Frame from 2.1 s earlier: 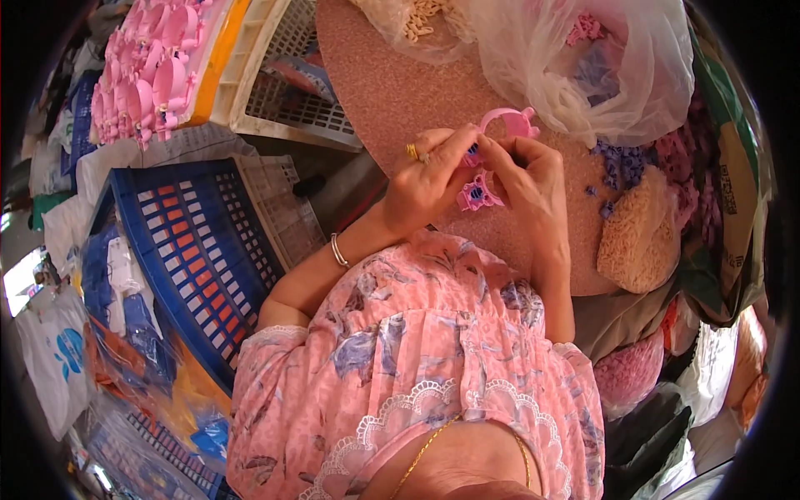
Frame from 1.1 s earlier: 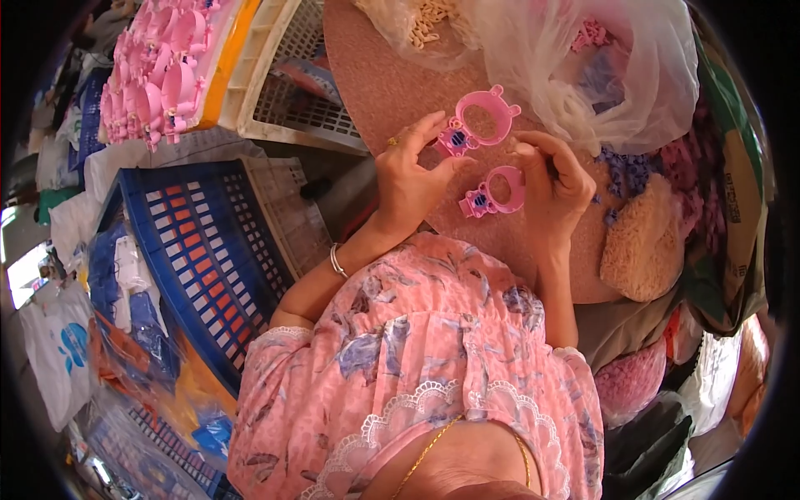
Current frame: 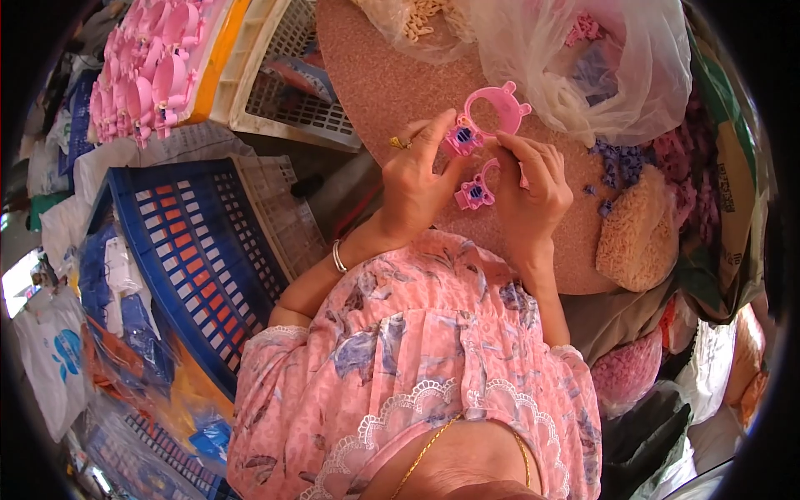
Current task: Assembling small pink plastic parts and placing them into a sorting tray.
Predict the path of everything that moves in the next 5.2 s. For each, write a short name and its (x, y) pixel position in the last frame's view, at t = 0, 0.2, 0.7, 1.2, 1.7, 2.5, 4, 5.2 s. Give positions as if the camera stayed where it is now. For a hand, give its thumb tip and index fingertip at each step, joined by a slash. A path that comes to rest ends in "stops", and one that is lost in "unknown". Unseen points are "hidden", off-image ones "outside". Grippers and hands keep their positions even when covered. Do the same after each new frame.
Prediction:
pink plastic pig toy: (485, 119) (489, 121) (491, 118) (487, 122) (472, 118) (431, 85) (487, 97) (452, 87)
small pink toy arm: hidden hidden hidden hidden hidden hidden (503, 134) (468, 115)
left hand: (469, 156)/(449, 109) (470, 158)/(455, 113) (467, 156)/(454, 111) (461, 158)/(460, 118) (445, 148)/(461, 114) (410, 93)/(428, 99) (463, 106)/(479, 105) (430, 89)/(449, 94)
right hand: (501, 145)/(502, 132) (495, 148)/(495, 136) (500, 148)/(503, 131) (482, 149)/(490, 133) (504, 122)/(502, 111) (561, 40)/(560, 35) (504, 143)/(503, 136) (566, 56)/(570, 51)

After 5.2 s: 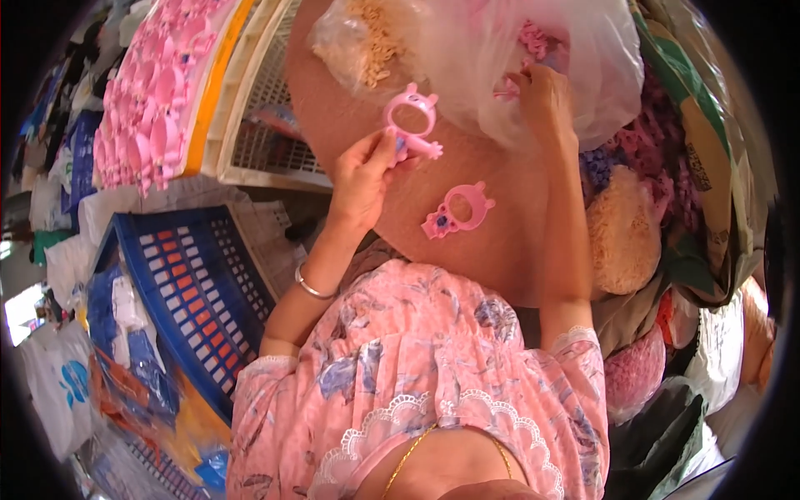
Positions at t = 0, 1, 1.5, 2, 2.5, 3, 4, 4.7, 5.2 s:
pink plastic pig toy: (409, 125) (432, 126) (438, 141) (436, 139) (439, 139) (430, 137) (413, 137) (386, 118) (78, 158)
small pink toy arm: (426, 149) (440, 151) (439, 166) (438, 179) hidden hidden (405, 145) hidden hidden
small pink toy arm: hidden hidden (462, 156) (456, 158) (451, 153) (445, 153) (431, 152) hidden hidden
left hand: (389, 131)/(407, 132) (419, 153)/(421, 129) (430, 172)/(428, 149) (423, 161)/(431, 144) (428, 171)/(425, 147) (422, 163)/(431, 144) (414, 170)/(410, 144) (387, 158)/(375, 129) (91, 159)/(89, 159)
right hand: (519, 74)/(522, 68) (437, 161)/(448, 141) (436, 159)/(442, 141) (461, 161)/(462, 151) (449, 162)/(454, 143) (438, 149)/(465, 108) (436, 155)/(451, 132) (428, 158)/(430, 107) (505, 150)/(506, 121)

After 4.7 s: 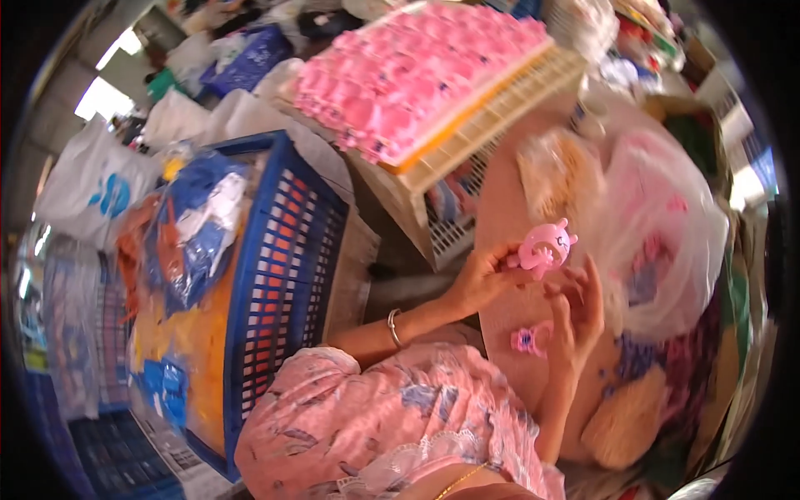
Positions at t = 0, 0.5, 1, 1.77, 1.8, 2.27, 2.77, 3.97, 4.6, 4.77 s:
pink plastic pig toy: (544, 247) (304, 61) outside (415, 4) (415, 4) (414, 9) hidden hidden hidden hidden
left hand: (527, 274)/(531, 249) (315, 75)/(310, 72) outside (406, 6)/(404, 3) (406, 7)/(404, 4) (407, 7)/(401, 9) outside (459, 39)/(459, 29) (411, 6)/(403, 1) (410, 16)/(403, 10)
right hand: (556, 292)/(577, 260) (594, 315)/(606, 296) (614, 344)/(622, 334) (608, 370)/(618, 362) (609, 368)/(618, 361) (615, 364)/(623, 358) (605, 386)/(611, 380) unknown

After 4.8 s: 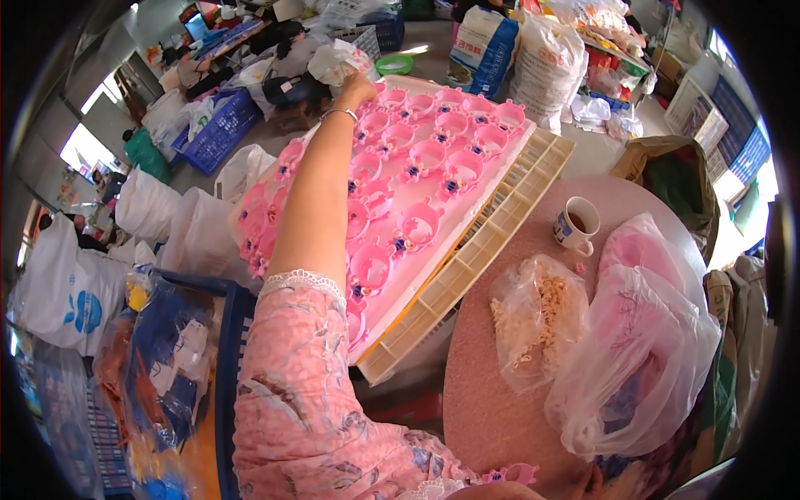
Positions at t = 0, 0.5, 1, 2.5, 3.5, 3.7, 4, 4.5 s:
pink plastic pig toy: (374, 87) (352, 73) (361, 81) (547, 259) (534, 428) (537, 437) (532, 453) (544, 441)
left hand: (373, 99)/(365, 90) (364, 79)/(357, 84) (354, 59)/(356, 70) (523, 238)/(519, 231) (537, 416)/(531, 420) (522, 459)/(535, 442) (504, 470)/(531, 459) (528, 461)/(539, 429)

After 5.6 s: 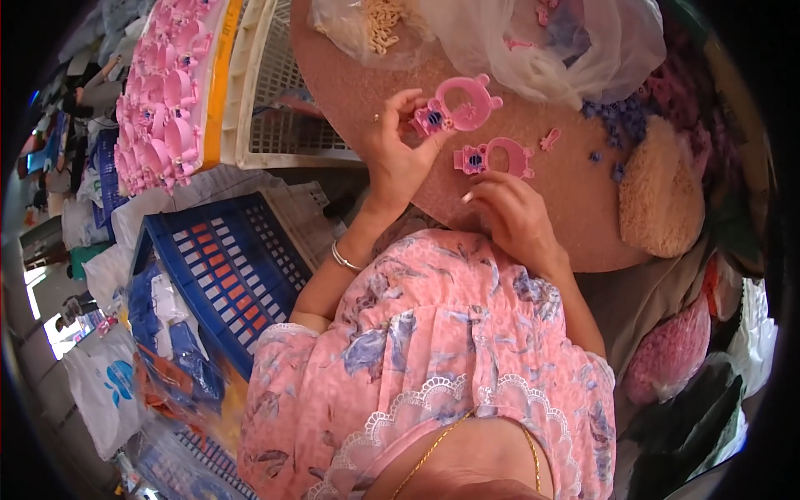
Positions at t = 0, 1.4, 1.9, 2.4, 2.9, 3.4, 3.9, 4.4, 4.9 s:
pink plastic pig toy: (455, 107) (487, 141) (500, 127) (468, 104) (472, 98) (482, 92) (490, 95) (469, 94) (468, 90)
small pink toy arm: (549, 139) (549, 139) (549, 139) (549, 139) (530, 136) (511, 133) (504, 131) (488, 115) (493, 109)
left hand: (453, 131)/(419, 94) (494, 153)/(478, 108) (482, 152)/(479, 107) (451, 128)/(450, 97) (448, 106)/(462, 107) (457, 104)/(475, 103) (466, 111)/(479, 98) (447, 109)/(463, 102) (462, 124)/(463, 104)
right hand: (482, 207)/(472, 196) (511, 150)/(498, 131) (544, 118)/(537, 101) (572, 109)/(562, 99) (558, 153)/(557, 138) (513, 143)/(514, 132) (507, 137)/(506, 130) (486, 121)/(513, 84) (471, 126)/(493, 78)

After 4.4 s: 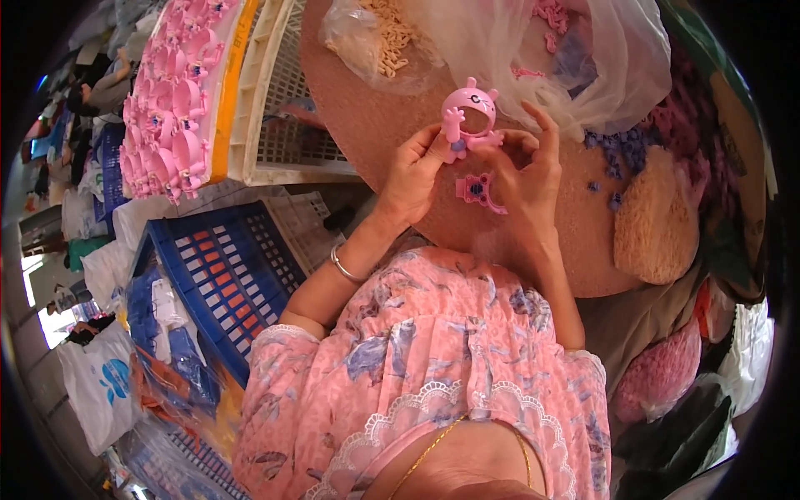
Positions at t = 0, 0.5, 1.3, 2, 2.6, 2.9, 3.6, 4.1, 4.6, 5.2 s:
pink plastic pig toy: (469, 120) (468, 116) (309, 101) (195, 3) (137, 15) (150, 5) outside (369, 55) (484, 120) outside
small pink toy arm: (486, 141) (491, 137) hidden hidden hidden hidden outside (398, 87) (509, 145) hidden
left hand: (447, 133)/(463, 127) (461, 150)/(462, 129) (308, 125)/(314, 104) (193, 19)/(191, 13) (132, 13)/(138, 10) (130, 10)/(148, 1) outside (319, 76)/(342, 61) (459, 135)/(468, 113) outside
right hand: (484, 147)/(512, 110) (470, 152)/(493, 105) (501, 139)/(506, 91) (544, 154)/(543, 130) (556, 160)/(561, 143) (560, 153)/(569, 139) (576, 175)/(584, 162) (388, 103)/(404, 76) (504, 157)/(521, 124) (577, 185)/(589, 166)

